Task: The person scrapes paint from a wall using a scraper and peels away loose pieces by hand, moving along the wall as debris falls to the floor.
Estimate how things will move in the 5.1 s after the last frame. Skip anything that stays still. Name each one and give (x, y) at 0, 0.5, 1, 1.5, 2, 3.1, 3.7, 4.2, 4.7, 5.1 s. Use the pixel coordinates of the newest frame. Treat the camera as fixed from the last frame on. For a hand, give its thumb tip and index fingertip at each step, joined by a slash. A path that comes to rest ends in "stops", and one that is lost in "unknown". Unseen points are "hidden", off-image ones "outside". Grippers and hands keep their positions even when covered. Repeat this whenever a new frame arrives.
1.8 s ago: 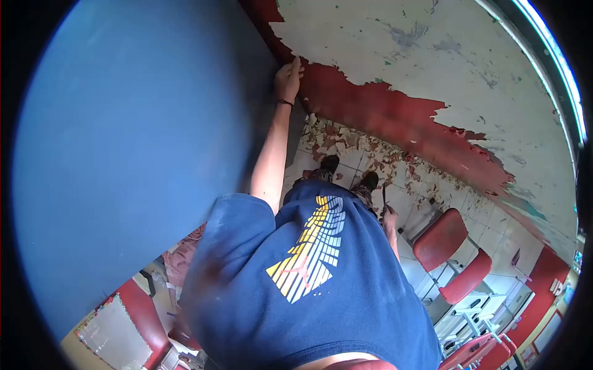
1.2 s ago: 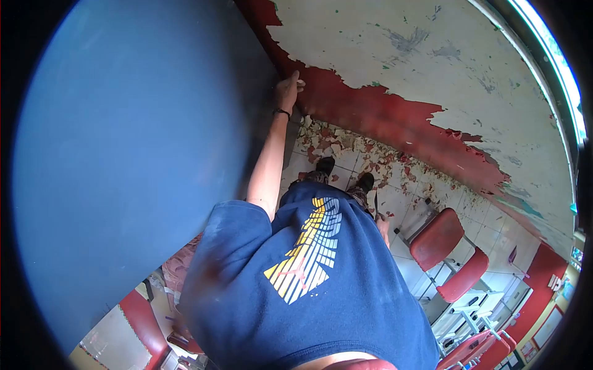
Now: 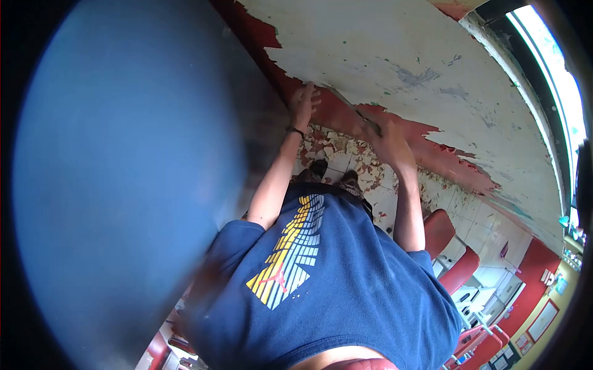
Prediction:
metal paint scraper: (356, 111) (380, 122) (381, 124) (372, 128) (361, 112) (345, 115) (350, 109) (337, 104) (330, 104) (334, 109)
left hand: (311, 86)/(314, 89) (313, 85)/(315, 89) (311, 89)/(313, 93) (316, 86)/(316, 86) (314, 89)/(319, 93) (319, 91)/(324, 97) (313, 90)/(318, 99) (314, 89)/(318, 95) (311, 91)/(317, 94) (304, 95)/(310, 98)
right hand: (369, 128)/(367, 117) (391, 137)/(388, 125) (394, 137)/(387, 122) (379, 139)/(375, 125) (375, 122)/(372, 111) (354, 131)/(351, 116) (359, 132)/(357, 118) (349, 117)/(345, 105) (340, 113)/(336, 102) (346, 119)/(340, 107)

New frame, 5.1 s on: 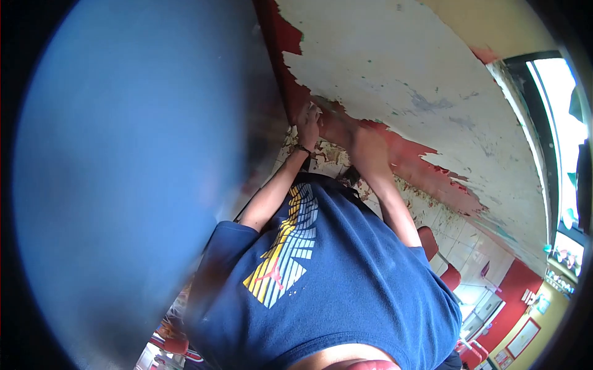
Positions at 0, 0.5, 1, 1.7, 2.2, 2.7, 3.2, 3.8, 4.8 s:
metal paint scraper: (341, 123) (354, 116) (375, 133) (418, 184) (442, 212) (467, 212) (459, 211) (462, 215) (456, 220)
left hand: (310, 104)/(316, 108) (311, 99)/(305, 97) (325, 98)/(325, 103) (327, 142)/(327, 142) (419, 181)/(416, 175) (452, 178)/(441, 174) (453, 178)/(442, 182) (449, 173)/(437, 175) (443, 171)/(431, 174)
right hand: (352, 134)/(348, 121) (367, 130)/(367, 119) (386, 152)/(385, 143) (418, 191)/(418, 182) (444, 221)/(442, 215) (469, 221)/(468, 215) (462, 220)/(460, 214) (465, 223)/(463, 217) (459, 228)/(457, 223)

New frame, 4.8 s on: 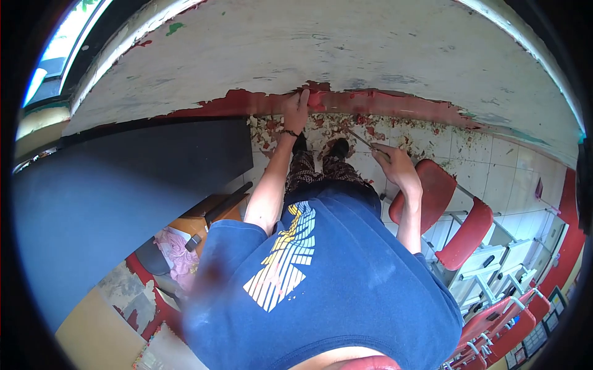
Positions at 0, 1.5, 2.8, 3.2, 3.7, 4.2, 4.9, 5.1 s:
metal paint scraper: (366, 143) (366, 147) (350, 109) (389, 113) (388, 104) (401, 107) (389, 98) (389, 98)
large red paint flake: (314, 99) (325, 106) hidden hidden hidden hidden hidden hidden
left hand: (307, 91)/(303, 103) (313, 103)/(321, 103) (326, 118)/(325, 109) (361, 104)/(363, 104) (367, 97)/(370, 104) (375, 96)/(382, 102) (361, 92)/(364, 101) (368, 98)/(372, 109)
right hand: (377, 153)/(377, 146) (379, 161)/(380, 153) (358, 119)/(360, 115) (401, 130)/(404, 125) (402, 121)/(408, 118) (416, 119)/(416, 118) (409, 105)/(410, 104) (405, 104)/(406, 103)

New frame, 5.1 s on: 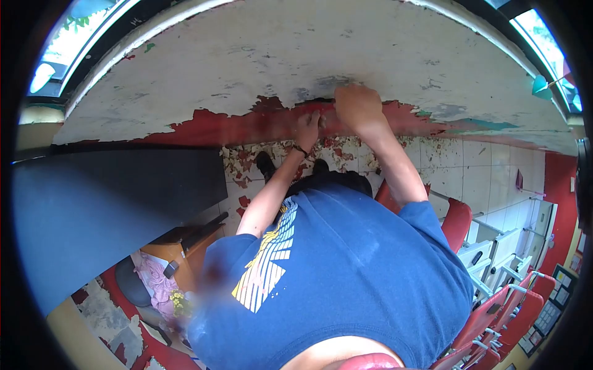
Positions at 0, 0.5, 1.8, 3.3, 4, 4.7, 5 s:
metal paint scraper: (327, 100) (321, 102) (323, 100) (306, 103) (330, 100) (338, 98) (344, 97)
left hand: (317, 109)/(323, 119) (317, 110)/(322, 121) (318, 113)/(322, 122) (308, 115)/(308, 130) (318, 109)/(321, 125) (332, 105)/(340, 115) (338, 105)/(344, 111)
right hand: (342, 102)/(344, 102) (336, 100)/(339, 98) (338, 100)/(342, 100) (320, 104)/(324, 103) (346, 94)/(348, 95) (355, 100)/(357, 97) (360, 102)/(361, 100)

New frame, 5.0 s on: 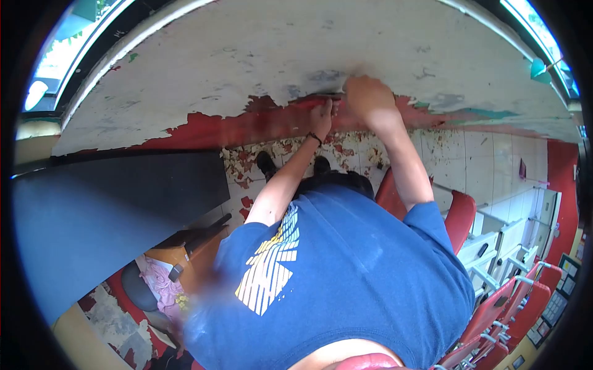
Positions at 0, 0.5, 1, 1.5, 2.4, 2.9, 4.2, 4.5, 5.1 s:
metal paint scraper: (335, 92) (341, 95) (346, 96) (346, 97) (342, 102) (381, 106) (328, 102) (307, 116) (369, 180)
strip of red paint: hidden (332, 106) (341, 110) (338, 110) (330, 124) (313, 151) hidden hidden hidden
left hand: (332, 100)/(338, 106) (331, 107)/(335, 117) (340, 104)/(344, 112) (339, 112)/(345, 121) (334, 138)/(330, 148) (314, 159)/(310, 165) (301, 116)/(301, 125) (305, 149)/(304, 151) (272, 174)/(272, 176)
right hand: (352, 96)/(353, 93) (356, 96)/(358, 95) (361, 100)/(364, 100) (361, 98)/(364, 100) (357, 110)/(359, 109) (386, 109)/(388, 108) (339, 109)/(344, 107) (315, 120)/(320, 118) (372, 185)/(371, 184)

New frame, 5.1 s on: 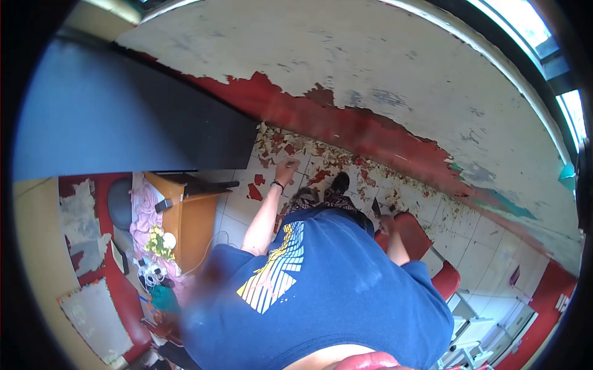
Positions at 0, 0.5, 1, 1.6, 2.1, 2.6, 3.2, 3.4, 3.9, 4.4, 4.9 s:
metal paint scraper: (378, 213) (359, 218) (363, 223) (409, 213) (368, 158) (291, 101) (288, 101) (291, 103) (282, 99) stops
left hand: (299, 162)/(298, 164) (317, 204)/(319, 204) (293, 216)/(295, 213) (387, 209)/(389, 207) (346, 146)/(360, 143) (286, 94)/(297, 96) (283, 95)/(292, 97) (283, 95)/(292, 98) (282, 95)/(290, 97) (278, 93)/(286, 95) (281, 90)/(289, 93)
right hand: (379, 219)/(377, 218) (360, 228)/(363, 220) (363, 230)/(365, 231) (414, 224)/(410, 224) (379, 173)/(372, 160) (298, 117)/(300, 107) (289, 118)/(291, 111) (293, 121)/(296, 114) (284, 115)/(285, 107) (284, 114)/(286, 110) (289, 114)/(292, 106)

